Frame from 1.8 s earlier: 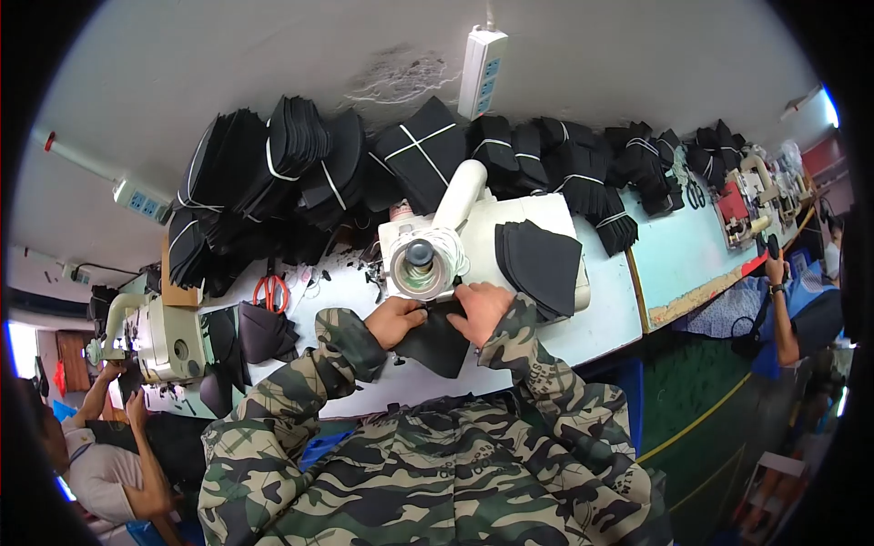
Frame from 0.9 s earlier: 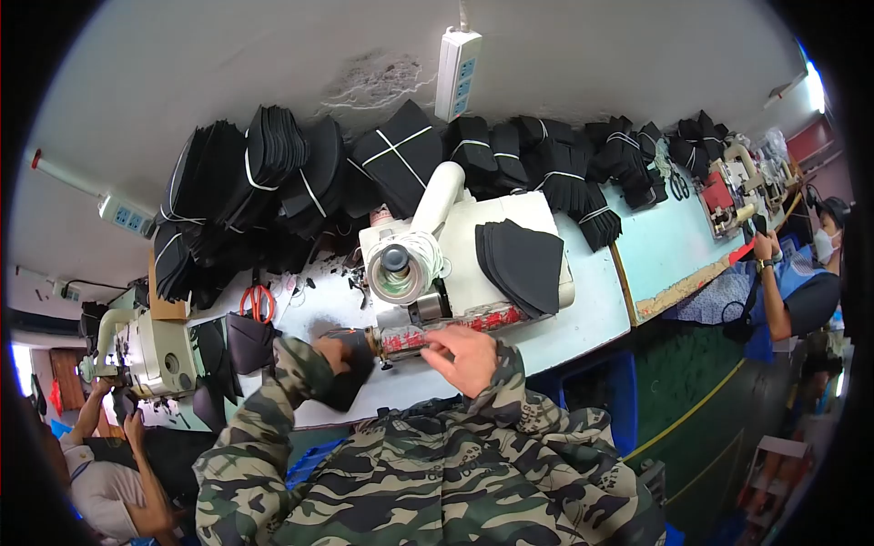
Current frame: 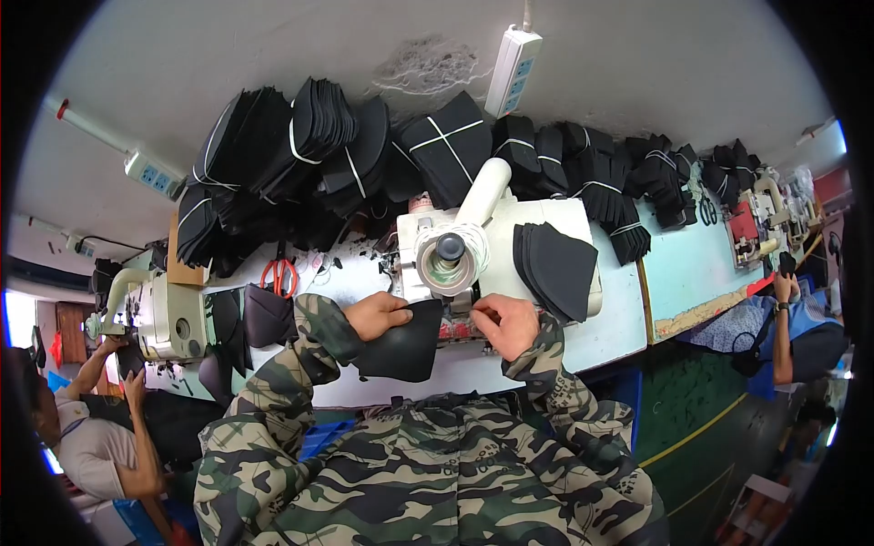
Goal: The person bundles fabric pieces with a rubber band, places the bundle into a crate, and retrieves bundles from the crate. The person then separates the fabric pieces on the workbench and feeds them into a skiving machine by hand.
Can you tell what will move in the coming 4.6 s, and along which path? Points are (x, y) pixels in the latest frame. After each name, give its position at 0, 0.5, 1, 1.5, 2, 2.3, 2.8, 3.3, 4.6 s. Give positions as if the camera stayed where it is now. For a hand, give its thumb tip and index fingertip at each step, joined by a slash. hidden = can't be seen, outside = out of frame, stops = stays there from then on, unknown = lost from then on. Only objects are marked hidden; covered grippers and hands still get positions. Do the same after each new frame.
black fabric piece: (403, 344) (460, 336) (561, 269) (561, 269) (561, 269) (561, 269) (561, 269) hidden hidden
black fabric piece: hidden hidden (375, 343) (387, 387) (408, 353) (417, 345) (471, 337) (569, 267) (571, 263)
black fabric piece: hidden hidden hidden (363, 329) hidden hidden hidden (374, 345) (372, 349)
left hand: (412, 315)/(408, 324) (432, 302)/(433, 314) (373, 334)/(368, 318) (398, 380)/(400, 378) (417, 328)/(419, 331) (430, 311)/(431, 317) (428, 290)/(429, 303) (367, 334)/(365, 321) (370, 336)/(376, 325)
right hand: (475, 316)/(477, 308) (480, 327)/(487, 314) (513, 319)/(519, 310) (460, 307)/(468, 306) (451, 336)/(456, 332) (472, 315)/(478, 301) (490, 339)/(494, 324) (520, 319)/(528, 305) (546, 304)/(560, 274)

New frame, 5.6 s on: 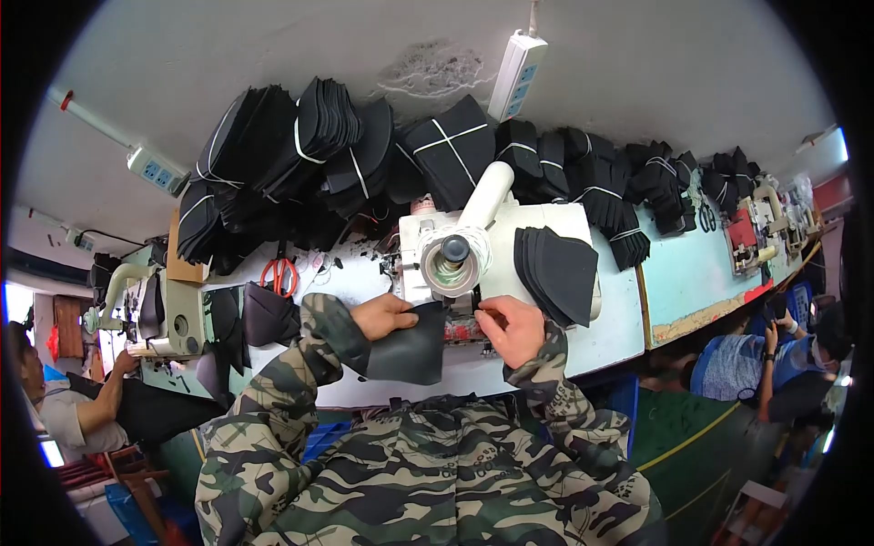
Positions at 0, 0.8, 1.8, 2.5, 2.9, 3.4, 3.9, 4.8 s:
black fabric piece: (408, 347) (574, 268) (569, 274) (569, 274) (569, 274) (569, 274) (569, 274) hidden
black fabric piece: hidden (371, 347) (413, 388) (413, 351) (450, 339) (451, 339) (520, 300) (568, 275)
black fabric piece: hidden hidden (366, 340) (366, 340) (366, 340) (366, 340) (366, 340) (409, 372)
left hand: (417, 318)/(415, 327) (373, 326)/(366, 310) (431, 366)/(433, 369) (433, 313)/(430, 316) (439, 306)/(446, 309) (438, 304)/(436, 318) (386, 282)/(380, 284) (418, 359)/(417, 360)
right hand: (480, 316)/(484, 306) (578, 302)/(581, 287) (453, 317)/(462, 313) (473, 328)/(480, 316) (473, 324)/(485, 308) (482, 331)/(493, 319) (543, 318)/(545, 302) (445, 356)/(447, 348)

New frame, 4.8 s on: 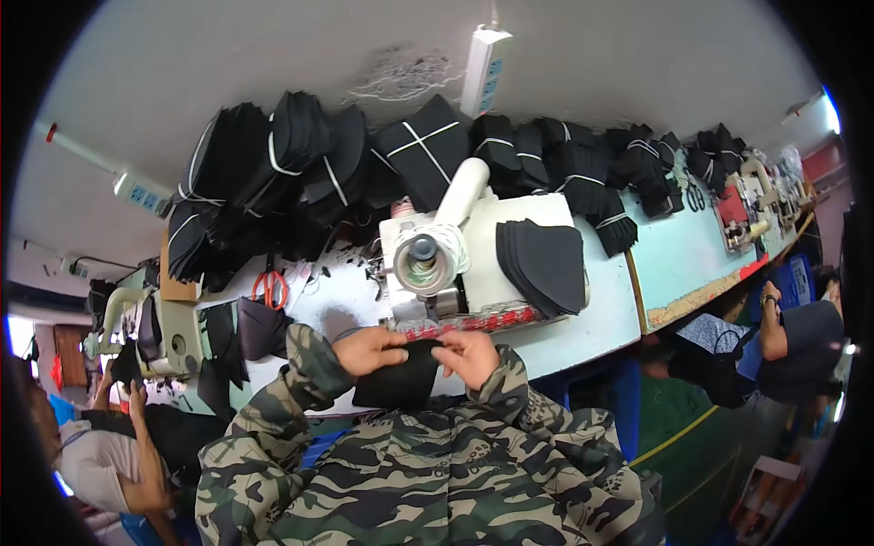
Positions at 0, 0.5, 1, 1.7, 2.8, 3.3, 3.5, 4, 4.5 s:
black fabric piece: (399, 374) (392, 351) (445, 337) (553, 264) (553, 264) (553, 264) hidden hidden hidden
black fabric piece: hidden hidden hidden (369, 360) (406, 348) (460, 336) (552, 264) stops
black fabric piece: hidden hidden hidden hidden (366, 368) (366, 368) (366, 368) (375, 369) (391, 357)
left hand: (406, 361)/(406, 362) (404, 320)/(398, 329) (422, 307)/(421, 320) (365, 354)/(359, 338) (415, 313)/(414, 322) (412, 299)/(411, 312) (371, 317)/(357, 310) (374, 361)/(367, 354) (400, 332)/(397, 338)
right hand: (433, 356)/(435, 348) (457, 318)/(460, 308) (460, 325)/(470, 310) (456, 346)/(458, 327) (457, 314)/(462, 297) (477, 334)/(482, 321) (558, 293)/(560, 277) (443, 360)/(447, 346) (445, 336)/(447, 332)

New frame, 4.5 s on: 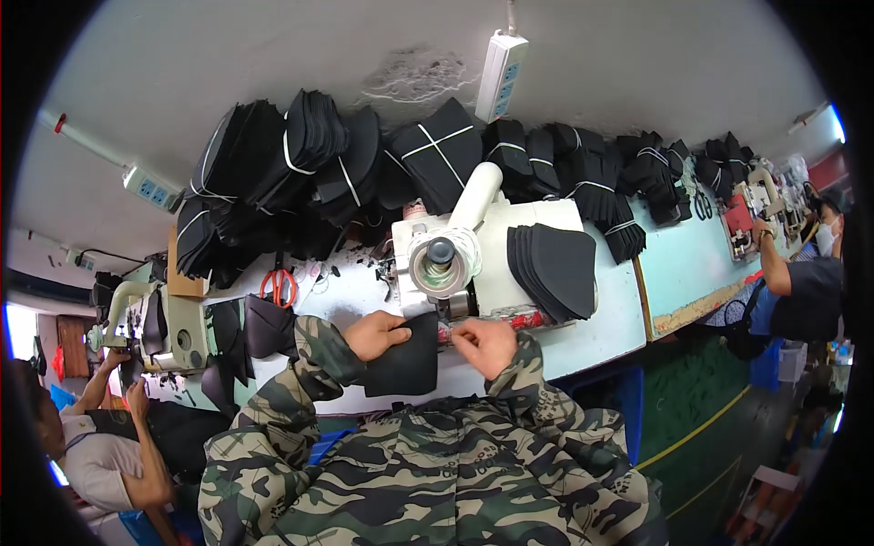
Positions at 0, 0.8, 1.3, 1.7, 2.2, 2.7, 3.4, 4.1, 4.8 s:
black fabric piece: (403, 358) (462, 339) (567, 269) (567, 269) (567, 269) (567, 269) hidden hidden hidden
black fabric piece: hidden (380, 371) (384, 369) (383, 377) (405, 359) (434, 342) (585, 250) (567, 267) (567, 267)
black fabric piece: hidden hidden hidden hidden hidden (383, 383) (387, 377) (415, 372) (400, 349)
left hand: (410, 333)/(406, 339) (431, 305)/(428, 320) (379, 362)/(375, 343) (377, 358)/(376, 353) (418, 331)/(419, 339) (434, 309)/(435, 317) (386, 344)/(373, 334) (415, 360)/(421, 356) (402, 327)/(402, 335)
right hand: (455, 338)/(457, 334) (476, 332)/(482, 318) (525, 319)/(533, 302) (452, 372)/(454, 359) (445, 338)/(450, 336) (465, 317)/(473, 296) (582, 293)/(587, 273) (443, 355)/(441, 348) (465, 320)/(468, 318)

